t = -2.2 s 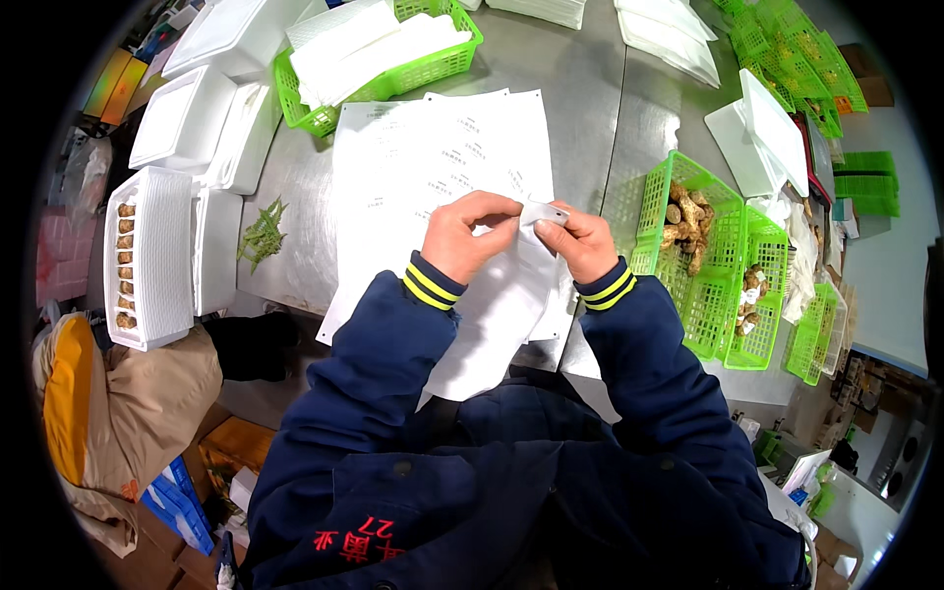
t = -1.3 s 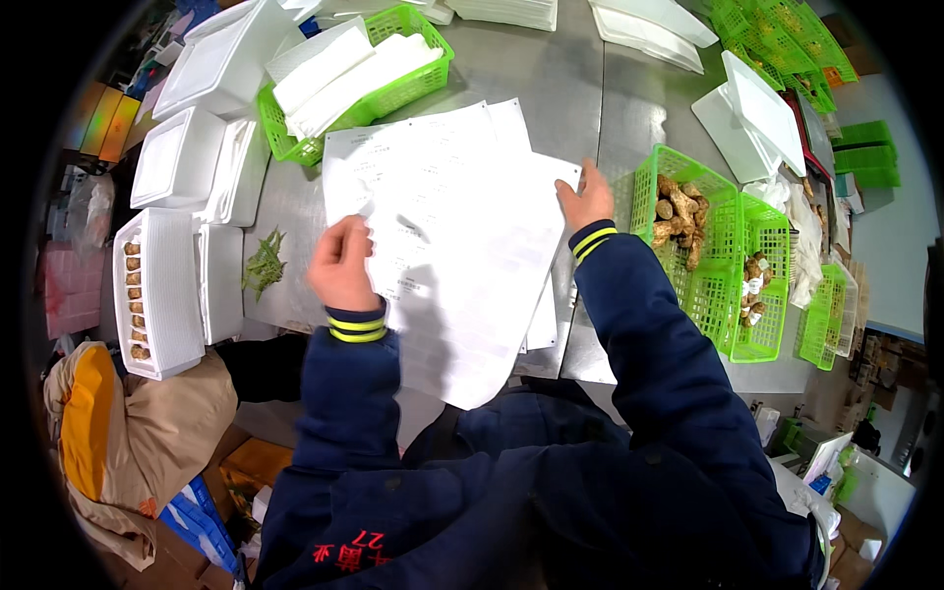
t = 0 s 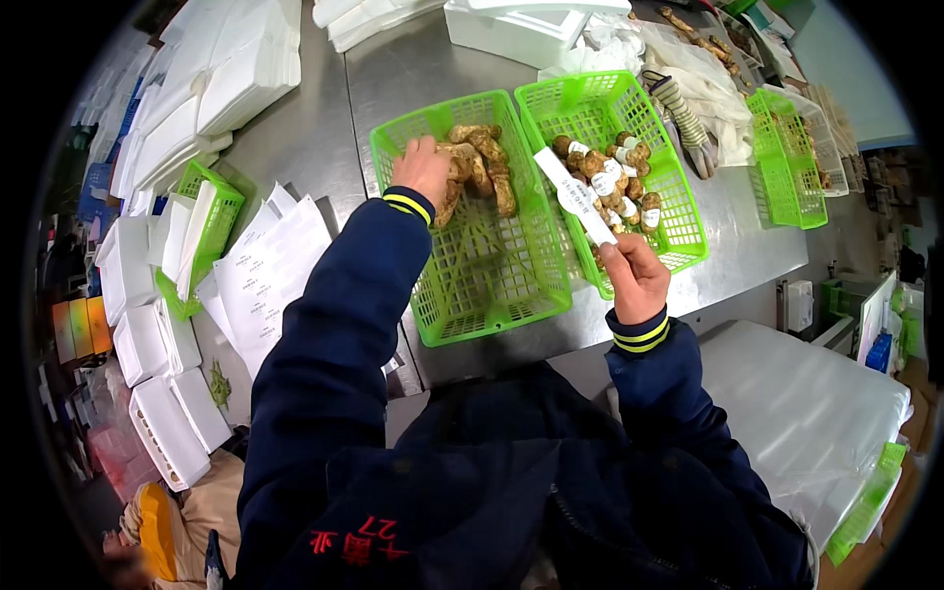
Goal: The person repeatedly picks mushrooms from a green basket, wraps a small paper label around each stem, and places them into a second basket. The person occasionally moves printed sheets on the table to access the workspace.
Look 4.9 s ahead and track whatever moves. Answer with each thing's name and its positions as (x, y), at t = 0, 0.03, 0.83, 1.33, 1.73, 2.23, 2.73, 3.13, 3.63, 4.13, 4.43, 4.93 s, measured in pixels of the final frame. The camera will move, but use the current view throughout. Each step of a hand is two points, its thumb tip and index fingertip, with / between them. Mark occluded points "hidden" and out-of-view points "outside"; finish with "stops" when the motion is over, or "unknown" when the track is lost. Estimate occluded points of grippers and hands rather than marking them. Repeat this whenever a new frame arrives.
brown mushroom: (447, 156) (447, 157) (416, 248) (421, 260) (449, 283) (460, 262) (465, 224) (458, 236) (466, 279) (644, 199) (520, 246) (476, 281)
white paper label strip: (574, 195) (572, 196) (420, 253) (425, 265) (447, 289) (457, 268) (466, 228) (458, 239) (466, 277) (644, 192) (517, 250) (476, 281)
left hand: (438, 175)/(447, 156) (440, 175)/(446, 156) (398, 269)/(418, 230) (392, 262)/(422, 255) (415, 276)/(450, 272) (428, 262)/(455, 252) (438, 230)/(432, 204) (435, 244)/(448, 214) (454, 286)/(472, 229) (440, 313)/(451, 282) (464, 287)/(466, 249) (462, 287)/(461, 271)
right hand: (604, 250)/(607, 252) (602, 250)/(605, 252) (477, 274)/(480, 275) (459, 268)/(473, 273) (467, 276)/(475, 275) (474, 259)/(483, 247) (460, 259)/(484, 229) (471, 275)/(465, 242) (503, 296)/(459, 290) (644, 209)/(651, 202) (538, 277)/(533, 247) (502, 304)/(483, 284)

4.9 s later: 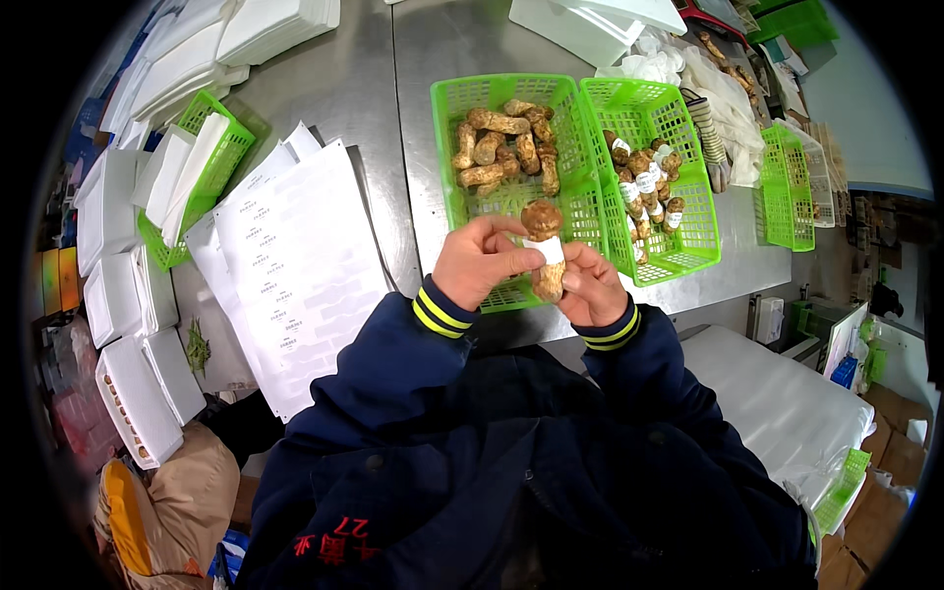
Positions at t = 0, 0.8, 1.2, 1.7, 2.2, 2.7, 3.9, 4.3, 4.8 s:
white printed label sheet: (298, 267) (298, 267) (298, 267) (298, 267) (316, 268) (329, 239) (329, 211) stops
brown mushroom: (546, 251) (557, 255) (562, 253) (677, 215) hidden hidden hidden hidden hidden
white paper label strip: (546, 251) (559, 253) (563, 249) (677, 210) hidden hidden hidden hidden hidden
white paper label strip: hidden hidden hidden hidden hidden hidden (286, 256) (307, 273) (417, 232)
left hand: (533, 255)/(526, 239) (542, 242)/(561, 237) (544, 243)/(567, 249) (475, 246)/(488, 240) (319, 275)/(307, 263) (299, 333)/(280, 330) (306, 321)/(297, 303) (314, 307)/(311, 290) (387, 259)/(392, 259)
right hand: (569, 276)/(552, 255) (586, 270)/(542, 274) (586, 270)/(542, 264) (673, 223)/(679, 219) (366, 203)/(390, 170) (382, 152)/(390, 134) (304, 286)/(301, 282) (337, 286)/(323, 279) (455, 227)/(469, 195)

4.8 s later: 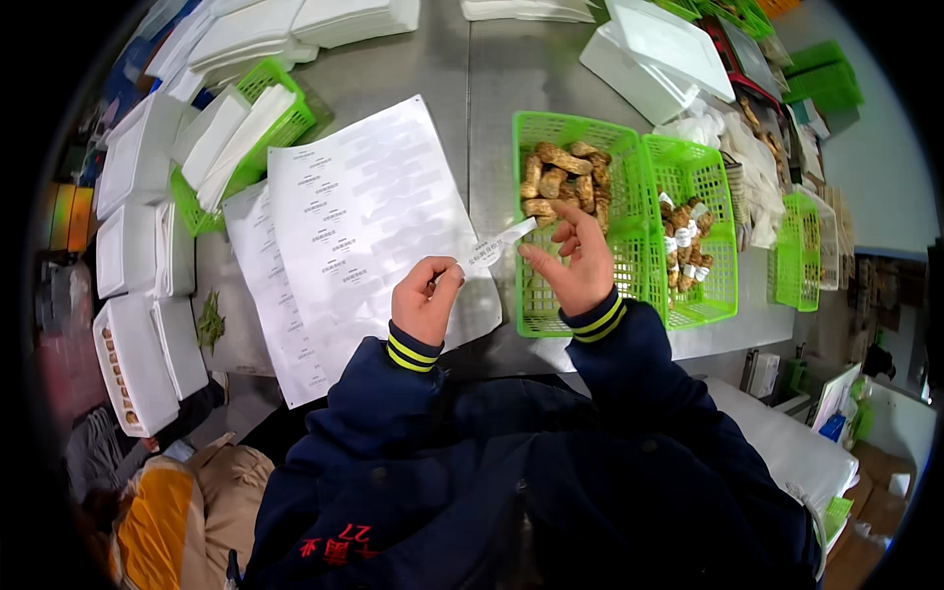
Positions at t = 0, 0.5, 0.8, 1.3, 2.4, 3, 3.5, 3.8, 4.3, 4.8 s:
brown mushroom: (540, 208) (540, 208) (544, 197) (572, 213) (566, 241) (587, 273) (588, 272) (588, 260) (584, 205) (569, 229)
white paper label strip: (488, 251) (663, 213) (651, 216) (630, 241) (568, 249) (590, 286) (590, 285) (589, 273) (587, 215) (570, 233)
left hand: (456, 271)/(458, 271) (547, 227)/(551, 200) (552, 214)/(558, 200) (580, 245)/(583, 209) (553, 241)/(572, 234) (580, 266)/(603, 250) (580, 249)/(602, 236) (576, 240)/(606, 242) (571, 209)/(575, 205) (560, 230)/(553, 203)
right hand: (529, 253)/(546, 225) (684, 253)/(681, 253) (681, 262)/(682, 260) (665, 248)/(662, 248) (608, 255)/(615, 250) (605, 274)/(605, 260) (607, 272)/(614, 234) (605, 258)/(602, 220) (584, 243)/(608, 215) (572, 266)/(556, 249)

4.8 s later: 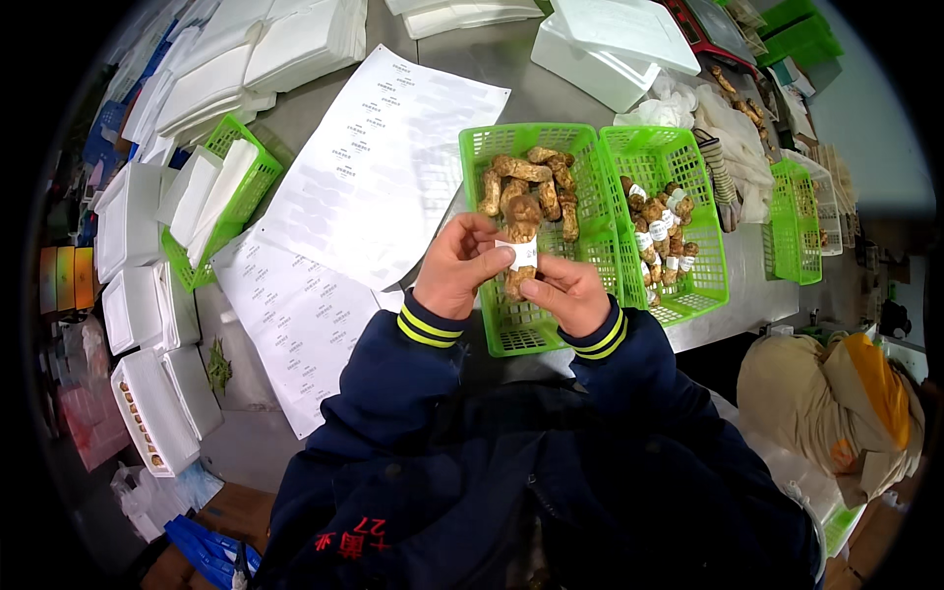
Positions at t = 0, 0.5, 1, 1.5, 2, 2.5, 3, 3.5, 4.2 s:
white printed label sheet: (385, 167) (385, 167) (385, 167) (386, 164) (380, 224) (374, 235) (366, 239) (389, 184) (389, 184)
brown mushroom: (522, 248) (528, 280) (687, 248) hidden hidden hidden hidden hidden hidden
white paper label strip: (521, 254) (532, 282) (686, 243) hidden hidden hidden hidden hidden hidden
white paper label strip: hidden hidden hidden hidden hidden (337, 247) (330, 247) (390, 236) (436, 273)
left hand: (507, 253)/(501, 224) (525, 287)/(541, 237) (405, 243)/(396, 221) (299, 204)/(265, 193) (334, 320)/(333, 311) (333, 285)/(337, 276) (332, 300)/(339, 284) (303, 312)/(282, 293) (413, 300)/(415, 301)
right hand: (525, 287)/(510, 270) (558, 308)/(518, 303) (678, 259)/(692, 254) (604, 243)/(606, 232) (416, 269)/(412, 255) (351, 273)/(347, 261) (345, 294)/(347, 282) (396, 242)/(397, 237) (478, 273)/(499, 233)

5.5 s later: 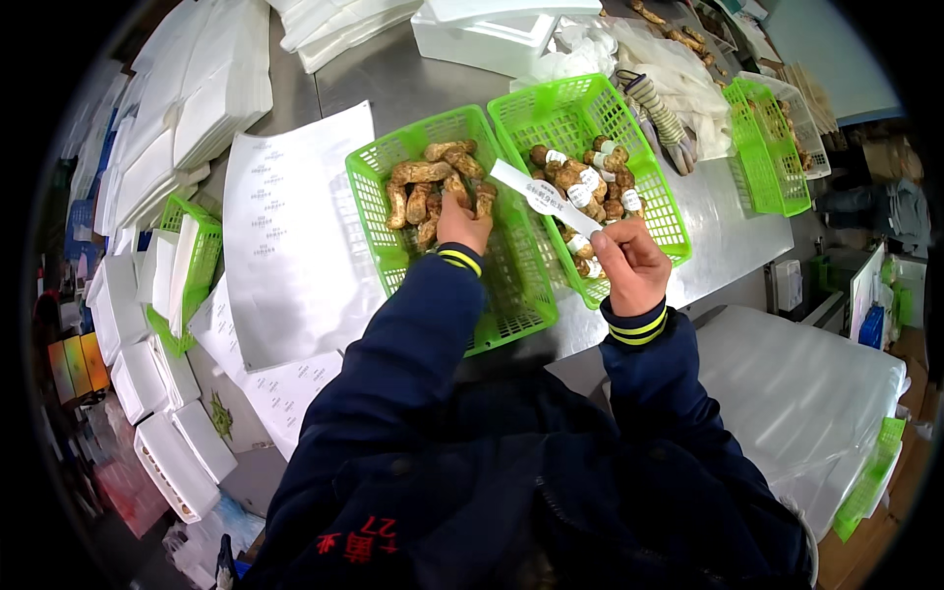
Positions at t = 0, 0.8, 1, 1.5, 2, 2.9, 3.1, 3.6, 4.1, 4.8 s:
brown mushroom: (484, 204) (405, 265) (384, 268) (391, 281) (427, 298) (433, 254) (430, 252) (428, 247) (412, 298) (594, 213)
white paper label strip: (544, 198) (402, 278) (387, 278) (390, 293) (421, 318) (425, 269) (423, 267) (423, 263) (409, 304) (593, 212)
left hand: (486, 214)/(464, 195) (415, 308)/(412, 261) (376, 304)/(392, 269) (362, 294)/(393, 276) (390, 306)/(430, 292) (402, 265)/(413, 251) (402, 265)/(411, 255) (401, 274)/(406, 259) (399, 311)/(419, 267) (383, 288)/(385, 264)
right hand: (598, 239)/(601, 242) (468, 272)/(474, 273) (457, 277)/(463, 278) (445, 286)/(456, 282) (437, 298)/(448, 292) (440, 307)/(452, 277) (430, 302)/(442, 273) (429, 297)/(445, 265) (437, 325)/(408, 316) (586, 232)/(604, 222)

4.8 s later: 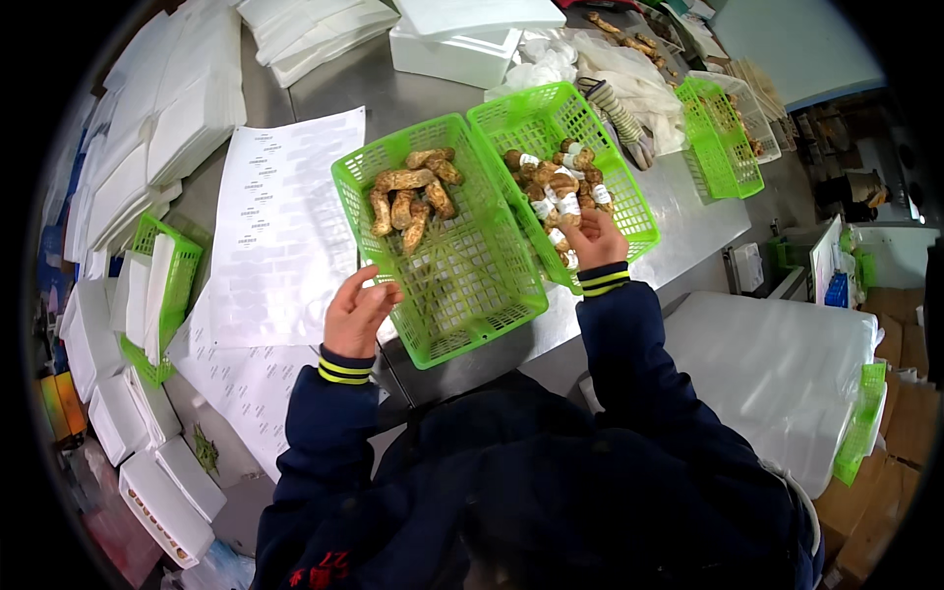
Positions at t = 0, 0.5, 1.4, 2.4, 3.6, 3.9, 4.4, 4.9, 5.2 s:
white printed label sheet: (283, 232) (283, 232) (262, 304) (287, 294) stops
brown mushroom: (568, 208) (597, 206) hidden hidden hidden hidden hidden hidden hidden
brown mushroom: (403, 178) (403, 178) (403, 178) (403, 178) (403, 178) (398, 174) (408, 216) (369, 267) (361, 272)
white paper label strip: (568, 206) (593, 204) hidden hidden hidden hidden hidden hidden hidden
white paper label strip: hidden hidden (229, 313) (272, 322) (489, 222) (516, 213) (500, 203) (390, 273) (362, 273)
left hand: (377, 291)/(375, 269) (259, 277)/(236, 266) (239, 357)/(234, 344) (257, 379)/(234, 368) (381, 251)/(374, 235) (410, 185)/(409, 169) (392, 218)/(397, 207) (377, 292)/(362, 250) (357, 287)/(354, 256)
right hand: (563, 225)/(577, 215) (593, 214)/(604, 200) (252, 351)/(242, 337) (289, 299)/(288, 293) (538, 241)/(542, 241) (564, 236)/(570, 239) (535, 218)/(531, 219) (430, 262)/(436, 263) (420, 270)/(427, 272)

